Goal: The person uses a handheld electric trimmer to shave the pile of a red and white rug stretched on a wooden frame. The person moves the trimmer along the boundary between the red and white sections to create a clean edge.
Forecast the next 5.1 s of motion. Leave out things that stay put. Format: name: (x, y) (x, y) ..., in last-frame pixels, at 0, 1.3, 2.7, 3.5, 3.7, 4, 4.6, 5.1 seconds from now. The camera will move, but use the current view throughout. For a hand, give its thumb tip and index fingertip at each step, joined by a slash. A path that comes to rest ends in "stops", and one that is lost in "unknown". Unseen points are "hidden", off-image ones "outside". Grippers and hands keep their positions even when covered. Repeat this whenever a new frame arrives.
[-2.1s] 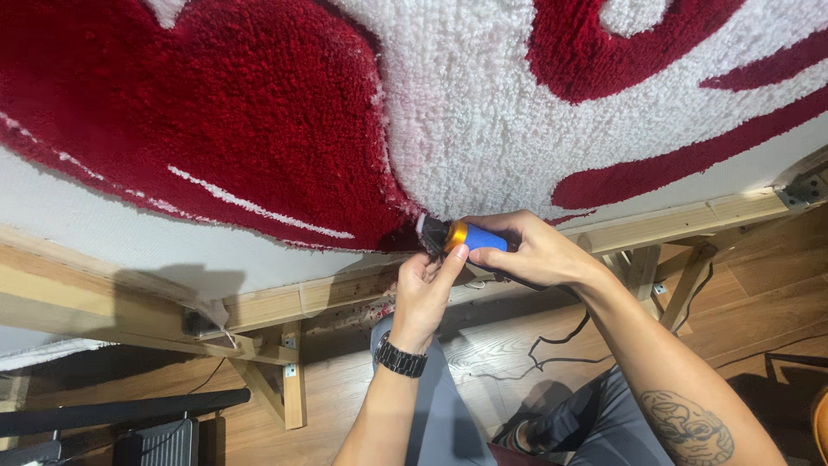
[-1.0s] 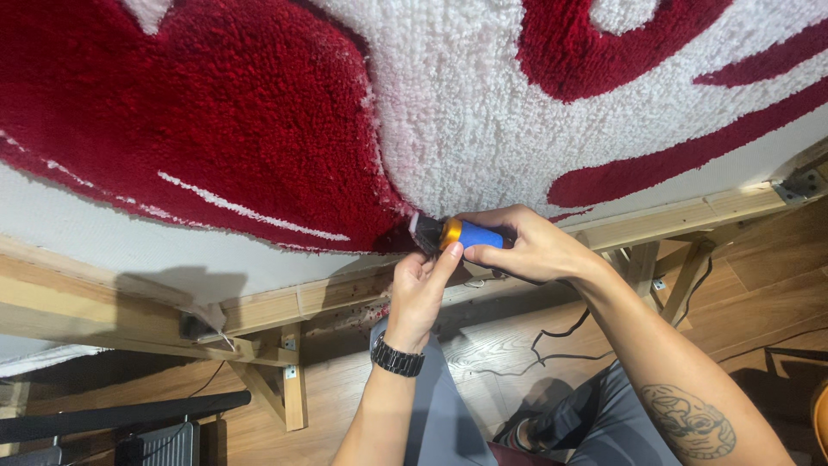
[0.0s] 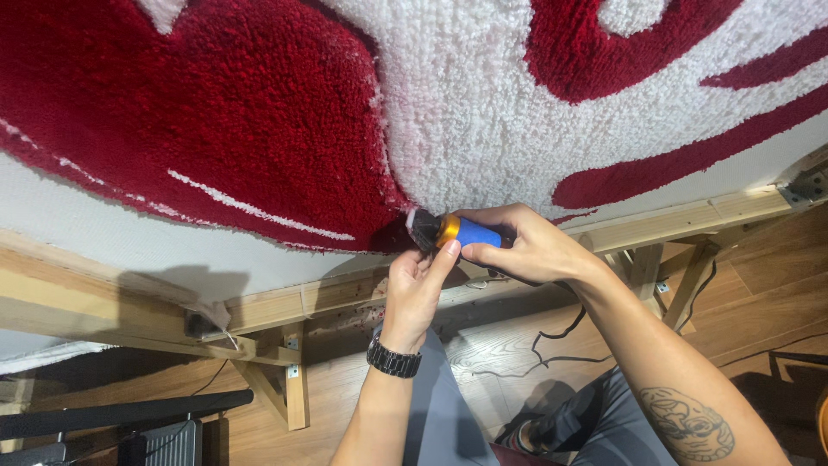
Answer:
blue and gold electric trimmer: (472, 237) (468, 239) (463, 236) (465, 237) (464, 237) (462, 234) (513, 260) (528, 275)
left hand: (461, 240)/(456, 234) (454, 242)/(446, 232) (449, 235)/(443, 227) (453, 234)/(444, 225) (450, 233)/(444, 225) (448, 233)/(442, 224) (433, 239)/(416, 233) (417, 203)/(413, 202)
right hand: (460, 252)/(447, 215) (455, 249)/(441, 213) (448, 244)/(436, 206) (455, 244)/(434, 209) (456, 244)/(433, 208) (457, 243)/(434, 206) (522, 251)/(487, 248) (538, 267)/(504, 271)

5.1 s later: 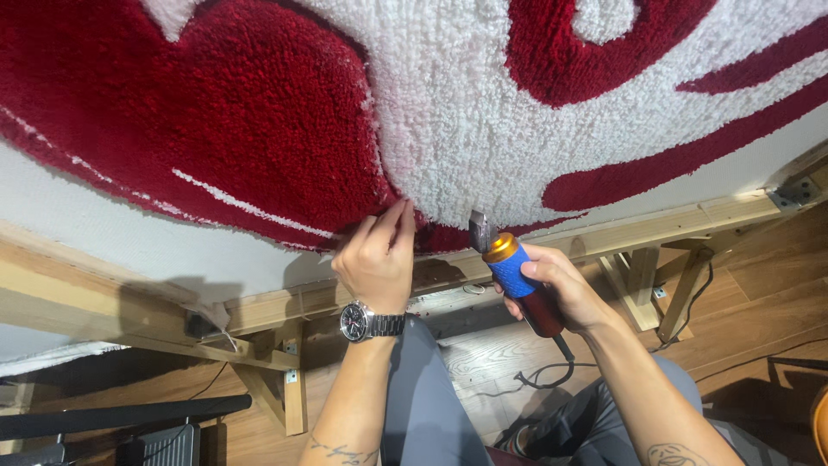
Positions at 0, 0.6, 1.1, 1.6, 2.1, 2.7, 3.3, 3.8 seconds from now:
blue and gold electric trimmer: (515, 274) (512, 282) (513, 285) (511, 282) (509, 282) (508, 291) (482, 263) (477, 254)
left hand: (408, 205)/(404, 204) (412, 212)/(408, 211) (438, 233)/(405, 207) (462, 252)/(443, 240) (456, 256)/(439, 249) (461, 263)/(447, 262) (468, 272)/(468, 266) (464, 259)/(465, 261)
right hand: (524, 266)/(493, 271) (521, 274)/(490, 280) (522, 276)/(491, 279) (522, 274)/(490, 276) (519, 273)/(483, 270) (502, 289)/(483, 285) (465, 283)/(460, 249) (464, 275)/(459, 248)

